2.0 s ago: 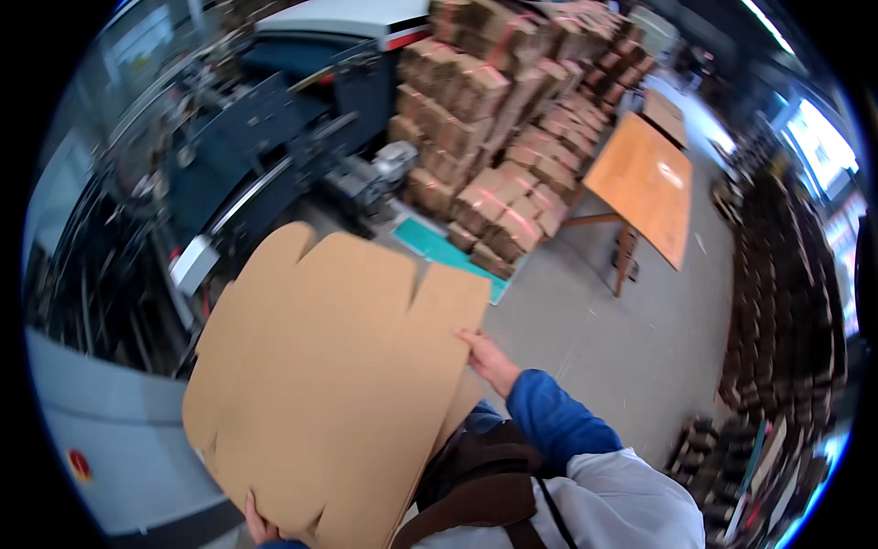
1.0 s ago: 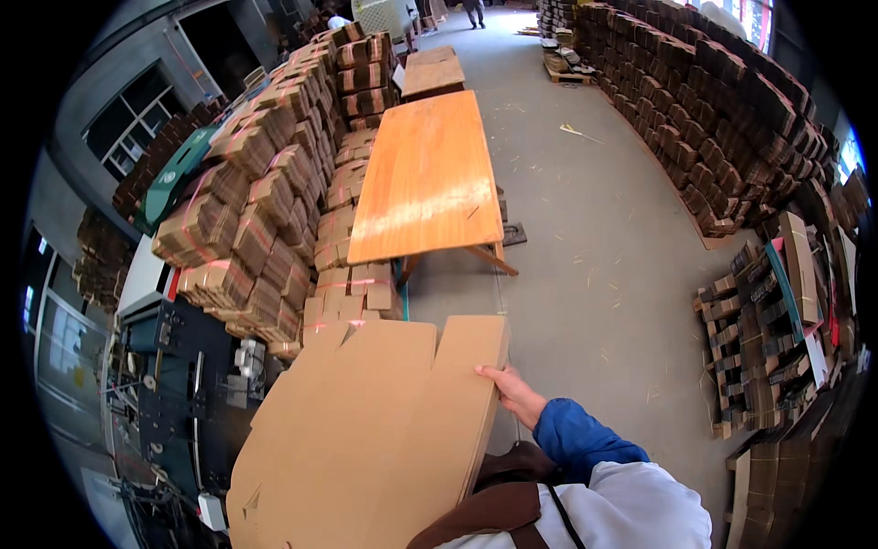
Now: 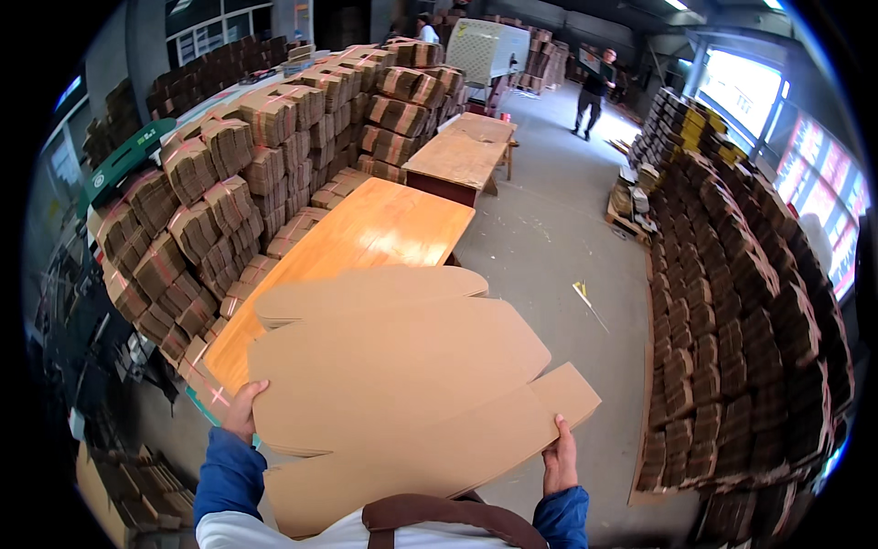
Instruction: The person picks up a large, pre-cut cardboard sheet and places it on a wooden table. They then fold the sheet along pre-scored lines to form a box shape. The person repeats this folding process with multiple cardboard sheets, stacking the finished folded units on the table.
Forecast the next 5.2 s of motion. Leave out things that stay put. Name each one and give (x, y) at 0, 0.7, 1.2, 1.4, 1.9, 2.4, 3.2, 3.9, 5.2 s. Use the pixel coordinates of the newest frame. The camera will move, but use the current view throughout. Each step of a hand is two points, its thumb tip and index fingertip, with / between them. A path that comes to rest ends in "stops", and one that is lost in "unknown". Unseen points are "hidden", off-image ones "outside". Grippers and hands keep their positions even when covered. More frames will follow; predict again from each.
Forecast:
stack of die-cut cardboard sheets with rounded flaps: (405, 384) (448, 246) (415, 216) (403, 221) (400, 232) (396, 231) (394, 233) (390, 236) (382, 280)
left hand: (262, 382)/(274, 380) (378, 281)/(380, 288) (411, 294)/(403, 303) (436, 299)/(430, 307) (473, 256)/(466, 267) (391, 302)/(385, 317) (355, 299)/(353, 311) (346, 298)/(346, 315) (343, 307)/(359, 313)
right hand: (560, 417)/(555, 411) (539, 228)/(534, 232) (436, 159)/(430, 163) (404, 161)/(400, 167) (388, 181)/(385, 187) (427, 195)/(429, 198) (429, 197)/(437, 201) (423, 198)/(431, 207) (464, 165)/(472, 155)

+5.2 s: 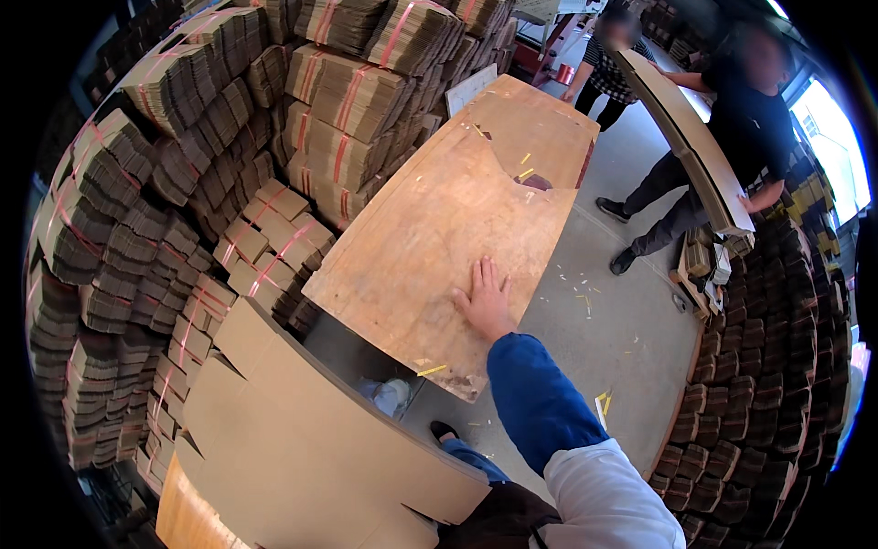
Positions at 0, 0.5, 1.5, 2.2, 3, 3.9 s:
stack of die-cut cardboard sheets with rounded flaps: (302, 453) (306, 451) (303, 468) (298, 464) (293, 471) (294, 463)
left hand: (253, 541)/outside (253, 542)/outside (266, 531)/(275, 534) (254, 529)/(254, 531) (399, 460)/(358, 443) (395, 452)/(356, 438)
right hand: (454, 285)/(481, 253) (458, 293)/(482, 262) (395, 403)/(407, 390) (377, 417)/(395, 389) (529, 405)/(517, 379) (570, 346)/(565, 325)

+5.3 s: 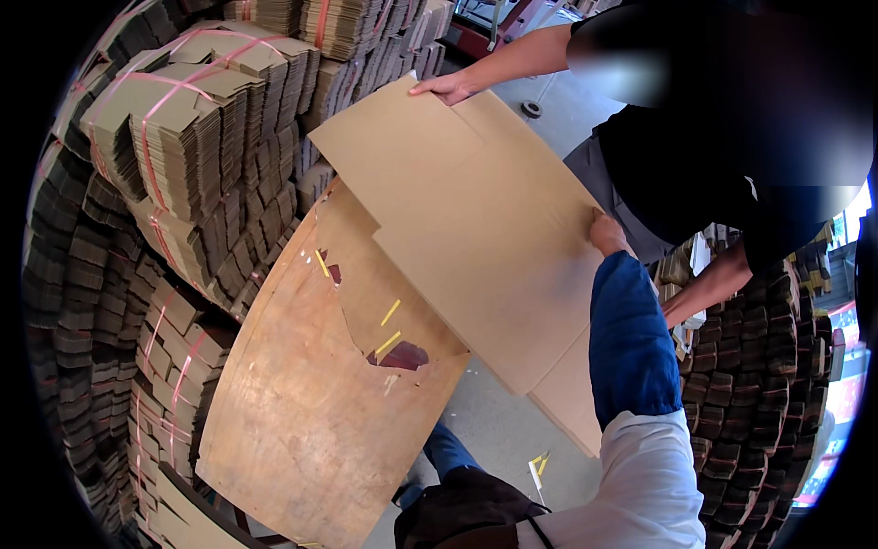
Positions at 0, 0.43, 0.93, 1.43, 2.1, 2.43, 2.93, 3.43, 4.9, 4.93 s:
right hand: (599, 221)/(595, 206) (593, 225)/(589, 209) (553, 253)/(558, 242) (490, 336)/(497, 303) (443, 299)/(448, 278) (426, 542)/(415, 531) outside outside/(350, 547) outside outside

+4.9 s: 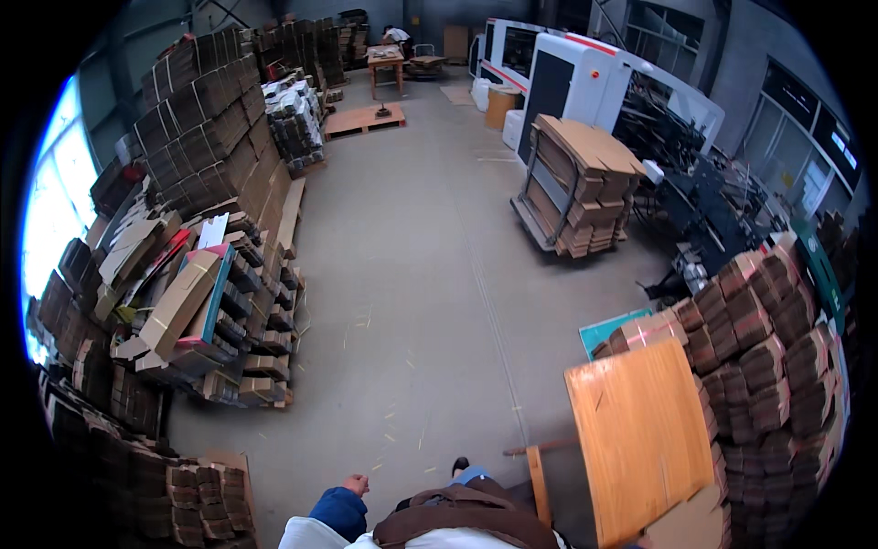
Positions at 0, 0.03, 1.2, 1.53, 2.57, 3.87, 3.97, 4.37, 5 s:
left hand: (371, 472)/(372, 477) (373, 464)/(375, 469) (383, 200)/(383, 207) (396, 198)/(395, 200) (415, 125)/(414, 128) (415, 98)/(413, 100) (413, 97)/(412, 100) (397, 75)/(396, 78) (397, 83)/(398, 84)
right hand: (644, 526)/(648, 528) (647, 516)/(652, 518) (530, 237)/(536, 240) (469, 153)/(469, 158) (477, 113)/(477, 115) (438, 69)/(438, 72) (435, 69)/(435, 71) (442, 80)/(444, 81) (386, 61)/(385, 61)

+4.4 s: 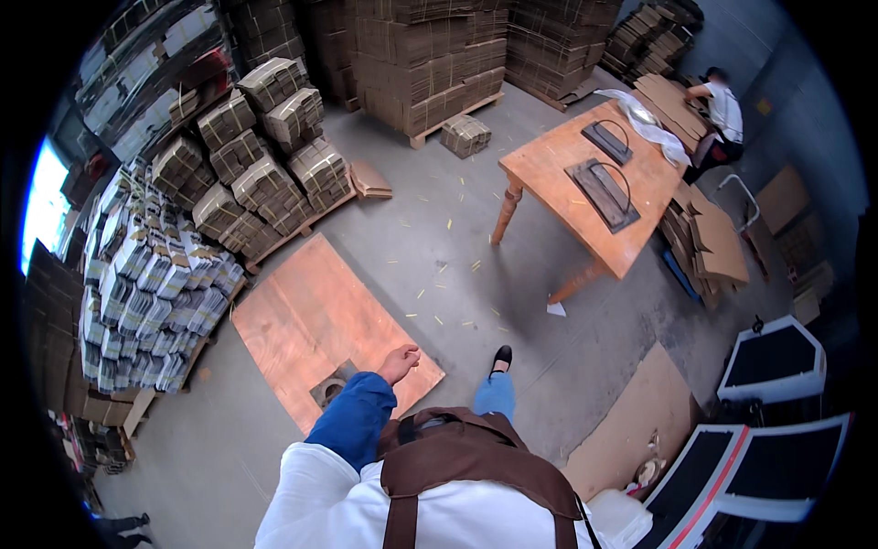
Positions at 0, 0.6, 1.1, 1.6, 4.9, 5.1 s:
left hand: (417, 352)/(417, 349) (400, 369)/(398, 375) (354, 152)/(355, 157) (412, 121)/(408, 125) unknown
right hand: (534, 479)/(533, 486) (541, 182)/(545, 175) (536, 180)/(544, 180) (514, 99)/(517, 103) (641, 1)/outside (645, 14)/(646, 9)

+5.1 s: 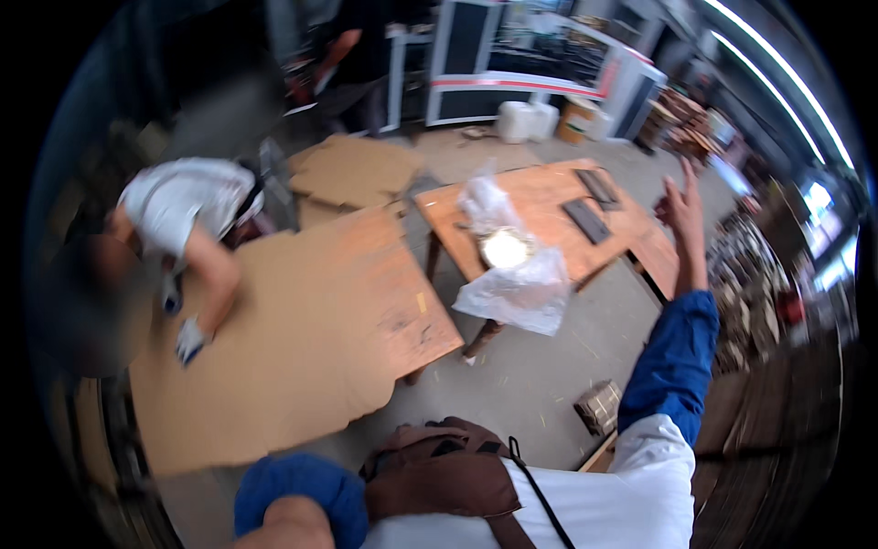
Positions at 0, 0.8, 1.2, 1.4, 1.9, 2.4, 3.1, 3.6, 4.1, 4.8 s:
right hand: (666, 181)/(679, 164) (418, 386)/(423, 389) (406, 381)/(416, 386) (406, 385)/(412, 389) (454, 396)/(461, 399) (430, 405)/(433, 403) (438, 404)/(442, 404) (453, 409)/(456, 410) (448, 411)/(450, 412) (452, 427)/(457, 427)

